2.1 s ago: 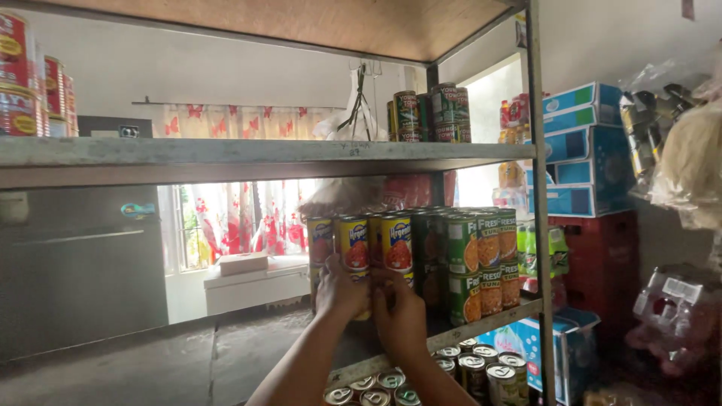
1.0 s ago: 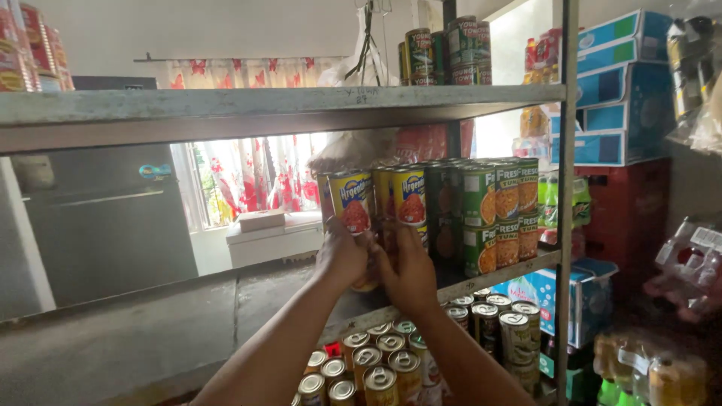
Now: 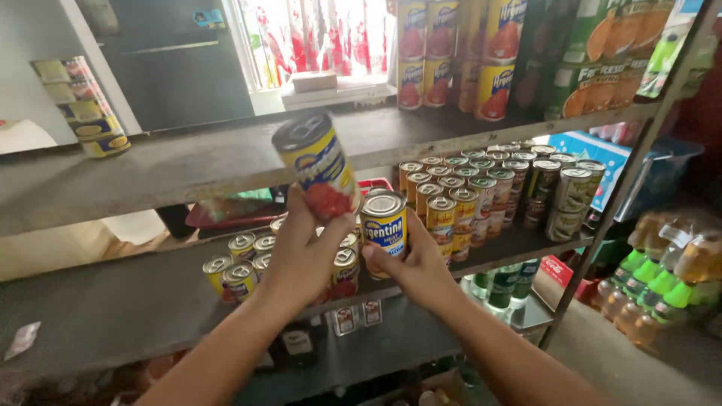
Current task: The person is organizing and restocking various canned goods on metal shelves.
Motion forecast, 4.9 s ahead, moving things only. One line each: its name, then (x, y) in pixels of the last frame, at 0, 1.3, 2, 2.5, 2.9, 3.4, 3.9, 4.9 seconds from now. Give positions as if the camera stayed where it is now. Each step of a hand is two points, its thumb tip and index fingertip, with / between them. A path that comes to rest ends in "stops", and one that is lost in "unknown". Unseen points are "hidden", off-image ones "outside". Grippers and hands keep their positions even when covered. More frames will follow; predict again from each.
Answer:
yellow Argentina corned beef can: (318, 167) (286, 277) (314, 272) (314, 272) (314, 272) (314, 272) (314, 272) hidden
Argentina meat loaf can: (385, 233) (346, 282) (395, 249) (395, 244) (395, 238) (405, 235) (408, 237) hidden
left hand: (347, 216)/(324, 189) (307, 291)/(271, 268) (383, 280)/(376, 255) (387, 277)/(377, 249) (390, 272)/(384, 251) (387, 249)/(387, 249) (385, 262)/(389, 259) (435, 139)/(437, 107)
right hand: (369, 253)/(377, 217) (329, 297)/(344, 274) (388, 257)/(410, 233) (387, 254)/(407, 227) (395, 254)/(411, 230) (396, 268)/(394, 243) (396, 269)/(392, 247) (443, 110)/(441, 89)

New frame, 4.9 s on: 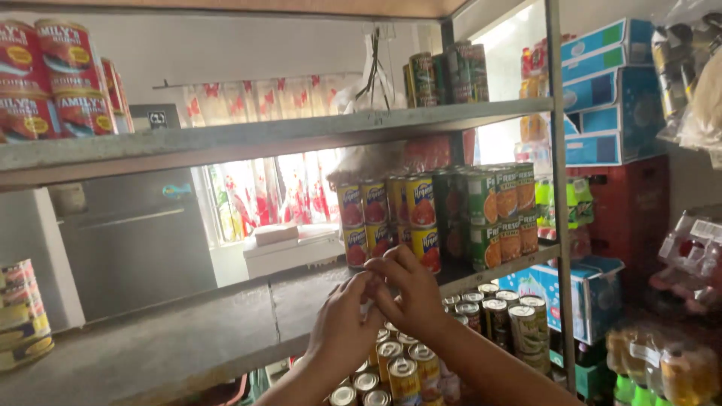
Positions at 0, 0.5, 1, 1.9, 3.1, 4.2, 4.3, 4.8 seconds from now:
yellow Argentina corned beef can: (351, 205) (351, 205) (348, 190) (357, 205) outside outside outside outside
yellow Argentina corned beef can: (355, 246) (357, 243) (352, 235) (359, 268) outside outside outside outside
left hand: (376, 307)/(373, 275) (357, 239)/(336, 216) (365, 211)/(338, 203) (363, 240)/(346, 225) outside outside outside outside
right hand: (378, 281)/(372, 263) (372, 229)/(374, 222) (365, 236)/(368, 234) (359, 228)/(372, 196) outside outside outside outside

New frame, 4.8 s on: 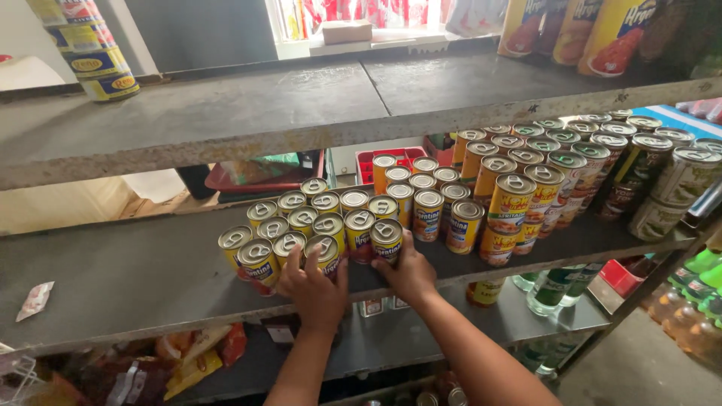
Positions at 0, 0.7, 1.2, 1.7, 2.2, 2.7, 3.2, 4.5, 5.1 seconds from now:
yellow Argentina corned beef can: (386, 242) (396, 257) stops
yellow Argentina corned beef can: outside outside outside outside outside outside outside (342, 265) (344, 258)
yellow Argentina corned beef can: (616, 37) (616, 37) (616, 37) (636, 10) (616, 26) (636, 26) outside (381, 260) (377, 252)
left hand: (344, 262)/(317, 248) (357, 276)/(330, 254) (545, 175)/(571, 106) (599, 45)/outside outside outside (593, 5)/outside (353, 284)/(320, 244) (351, 286)/(326, 243)
right hand: (371, 263)/(399, 228) (383, 270)/(410, 227) (589, 78)/(622, 26) (605, 29)/outside (589, 47)/(641, 5) (613, 39)/(648, 14) (656, 19)/outside (368, 276)/(394, 240) (367, 269)/(395, 228)

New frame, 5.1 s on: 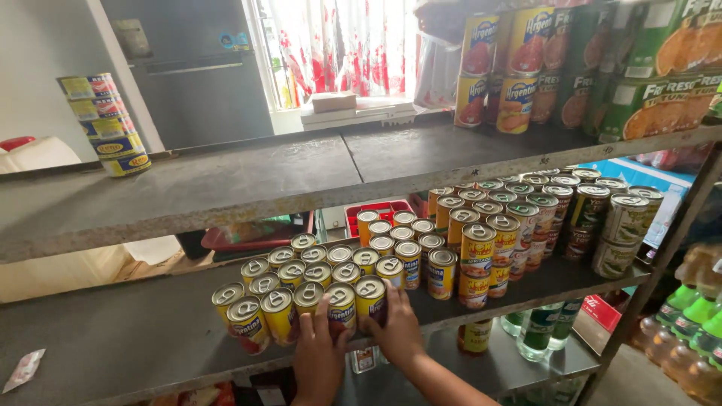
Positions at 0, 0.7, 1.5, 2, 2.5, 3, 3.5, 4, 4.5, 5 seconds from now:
yellow Argentina corned beef can: (371, 302) hidden hidden hidden hidden hidden hidden hidden hidden (386, 273)
yellow Argentina corned beef can: (530, 41) (530, 41) (546, 45) (529, 46) (535, 44) (543, 40) (560, 30) (545, 37) (533, 46) (375, 234)
Argentina meat loaf can: (517, 104) (517, 104) (535, 117) (548, 104) (538, 117) (526, 125) (531, 119) (538, 116) (573, 86) (626, 110)
left hand: (348, 335)/(324, 295) (491, 237)/(499, 198) (539, 121)/(540, 104) (527, 126)/(545, 104) (529, 128)/(539, 115) (529, 127)/(540, 120) (540, 103)/(573, 76) (574, 57)/(520, 43) (568, 68)/(512, 50) (402, 256)/(369, 230)
right hand: (363, 318)/(387, 278) (512, 162)/(522, 135) (539, 138)/(551, 123) (545, 127)/(552, 115) (550, 125)/(586, 78) (527, 144)/(545, 130) (530, 142)/(543, 128) (530, 137)/(551, 129) (552, 110)/(583, 92) (589, 127)/(624, 112)

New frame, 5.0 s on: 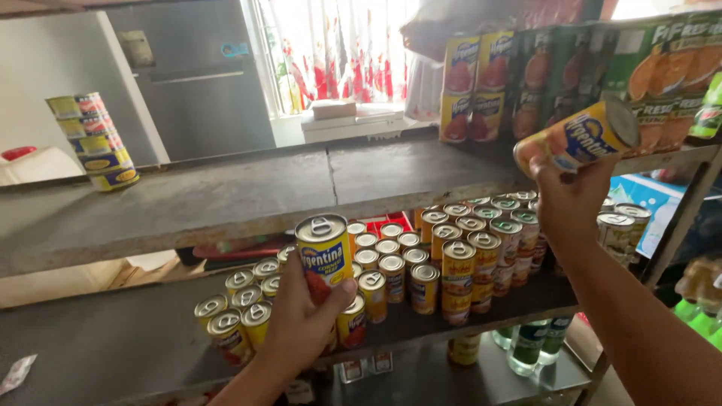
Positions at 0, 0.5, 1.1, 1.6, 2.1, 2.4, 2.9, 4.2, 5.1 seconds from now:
yellow Argentina corned beef can: (326, 258) (332, 332) (330, 324) (333, 318) (336, 317) (338, 320) (321, 317) stops
Argentina meat loaf can: (576, 140) (398, 313) (373, 308) (372, 311) (371, 316) (372, 319) hidden hidden hidden
left hand: (352, 280)/(325, 253) (359, 351)/(328, 319) (360, 345)/(322, 316) (361, 337)/(322, 310) (361, 332)/(323, 307) (357, 336)/(319, 303) (378, 320)/(363, 296) (476, 112)/(439, 76) (471, 92)/(442, 78)
right hand: (542, 155)/(574, 142) (385, 341)/(404, 304) (367, 331)/(390, 295) (368, 335)/(387, 300) (370, 339)/(388, 308) (374, 345)/(388, 309) (394, 313)/(408, 283) (489, 128)/(499, 111) (482, 130)/(493, 109)

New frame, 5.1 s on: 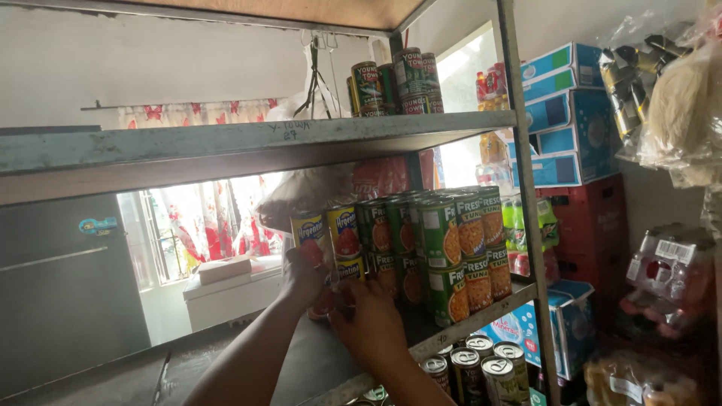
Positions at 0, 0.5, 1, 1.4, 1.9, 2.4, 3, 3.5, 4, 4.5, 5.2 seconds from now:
yellow Argentina corned beef can: (311, 239) (320, 263) (320, 285) outside outside outside outside outside hidden hidden hidden
yellow Argentina corned beef can: (319, 293) (327, 335) (265, 373) outside outside outside outside outside hidden hidden hidden
left hand: (330, 264)/(301, 254) (331, 304)/(302, 282) (290, 364)/(243, 296) outside outside outside outside outside outside outside/(274, 391) (357, 287)/(333, 241)
right hand: (334, 315)/(342, 290) (321, 312)/(345, 261) (290, 328)/(305, 293) outside outside outside outside outside outside (334, 340)/(341, 302) (352, 335)/(357, 308)

